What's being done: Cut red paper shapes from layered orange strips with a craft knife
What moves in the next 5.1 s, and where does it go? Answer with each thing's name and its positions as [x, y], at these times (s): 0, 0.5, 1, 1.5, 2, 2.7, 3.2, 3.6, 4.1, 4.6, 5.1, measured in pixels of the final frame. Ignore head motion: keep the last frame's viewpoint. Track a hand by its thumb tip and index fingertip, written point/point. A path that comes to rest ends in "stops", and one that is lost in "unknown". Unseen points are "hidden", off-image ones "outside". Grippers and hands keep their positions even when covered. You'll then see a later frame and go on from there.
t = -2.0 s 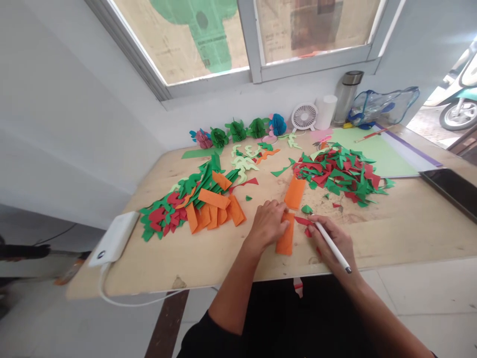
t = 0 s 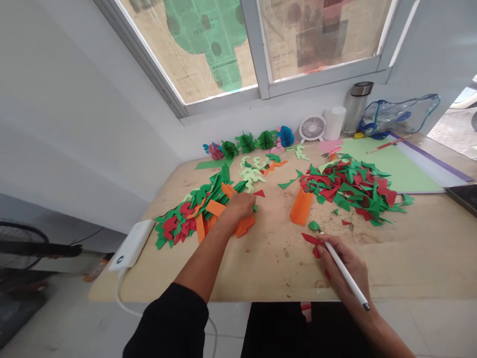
white pen-shaped craft knife: [346, 273] [347, 275] [347, 277] [345, 275] [343, 278] [338, 266] [336, 266] [332, 260] [336, 263] [341, 272] [332, 261]
left hand: [258, 211]/[256, 204] [262, 196]/[259, 190] [257, 207]/[257, 208] [257, 209]/[263, 212] [307, 172]/[312, 167] [265, 172]/[262, 167] [283, 154]/[288, 148] [268, 169]/[267, 164] [269, 159]/[269, 161] [274, 163]/[270, 161] [262, 168]/[258, 167]

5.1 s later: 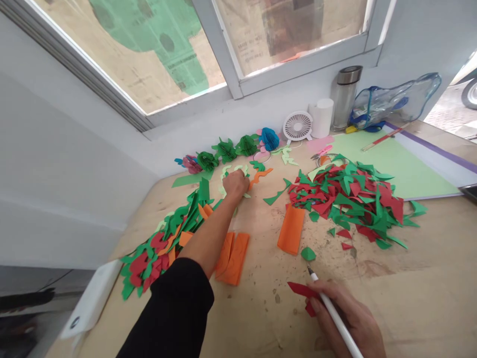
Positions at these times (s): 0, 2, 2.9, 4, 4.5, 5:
white pen-shaped craft knife: [336, 319] hidden [351, 343] [346, 256] [338, 252] [314, 248]
red zigzag paper template: [305, 293] hidden [306, 296] [312, 242] [303, 241] [288, 241]
folded orange paper strip: [291, 230] [291, 230] [290, 232] [278, 240] stops
pale green paper cutouts: [235, 181] [237, 192] [235, 188] stops
left hand: [247, 179]/[242, 178] [250, 173]/[246, 172] [285, 216]/[283, 221] [265, 261]/[270, 260] [263, 266]/[267, 254] [266, 260]/[270, 257]

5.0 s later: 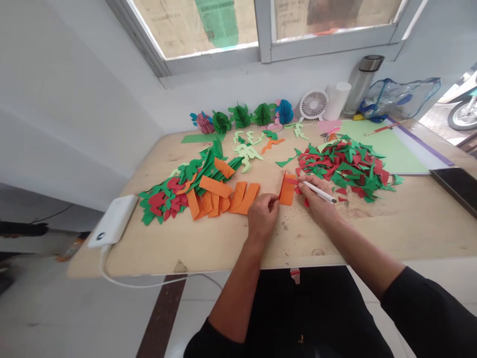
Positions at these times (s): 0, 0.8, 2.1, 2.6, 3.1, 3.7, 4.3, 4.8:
white pen-shaped craft knife: [319, 192] [327, 189] stops
red zigzag paper template: [298, 187] [306, 184] stops
folded orange paper strip: [288, 189] [280, 190] [303, 215] stops
folded orange paper strip: hidden [263, 192] [278, 190] [272, 186] [268, 167] stops
folded orange paper strip: hidden hidden hidden [282, 197] [280, 196] [280, 194] [285, 171] [288, 175]
left hand: [275, 203]/[279, 201] [248, 202]/[249, 197] [265, 203]/[270, 204] [255, 196]/[259, 196] [260, 180]/[261, 175] [287, 215]/[293, 213] [274, 178]/[273, 176] [302, 223]/[306, 221]
right hand: [298, 184]/[298, 182] [305, 178]/[305, 176] stops

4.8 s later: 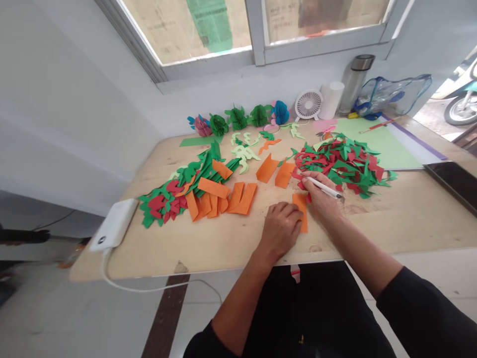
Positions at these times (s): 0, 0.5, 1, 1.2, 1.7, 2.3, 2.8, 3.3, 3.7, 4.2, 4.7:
white pen-shaped craft knife: [324, 187] [325, 192] [321, 212] [317, 212] [315, 215] [312, 211] [310, 211] [310, 213] [318, 212] [322, 222] [332, 232]
red zigzag paper template: [301, 183] [301, 188] [297, 205] [295, 205] [293, 203] [294, 203] [295, 204] [294, 203] [300, 208] [302, 215] [304, 218]
left hand: [300, 220]/[303, 218] [300, 221]/[304, 218] [298, 224]/[303, 217] [298, 223]/[302, 217] [297, 222]/[300, 215] [297, 223]/[300, 214] [295, 233]/[298, 226] [294, 254]/[300, 244] [293, 233]/[299, 232] [297, 239]/[303, 237] [298, 239]/[304, 235]
right hand: [302, 179]/[303, 175] [303, 184]/[302, 181] [304, 201]/[298, 196] [301, 203]/[294, 198] [298, 208]/[290, 202] [297, 206]/[289, 199] [297, 206]/[289, 198] [297, 205]/[291, 199] [306, 201]/[301, 196] [309, 213]/[302, 206] [317, 218]/[310, 211]

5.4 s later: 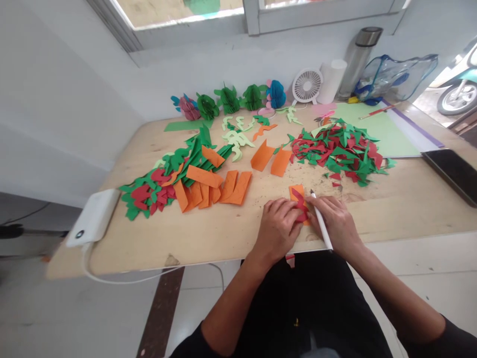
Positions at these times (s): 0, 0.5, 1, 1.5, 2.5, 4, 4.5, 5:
white pen-shaped craft knife: [321, 222] [316, 220] [315, 220] [315, 221] [315, 221] [314, 218] [313, 217] [314, 214]
left hand: [300, 222]/[302, 217] [299, 222]/[302, 216] [298, 223]/[300, 212] [291, 219]/[297, 210] [295, 220]/[298, 215] stops
right hand: [309, 212]/[301, 199] [306, 211]/[295, 196] stops

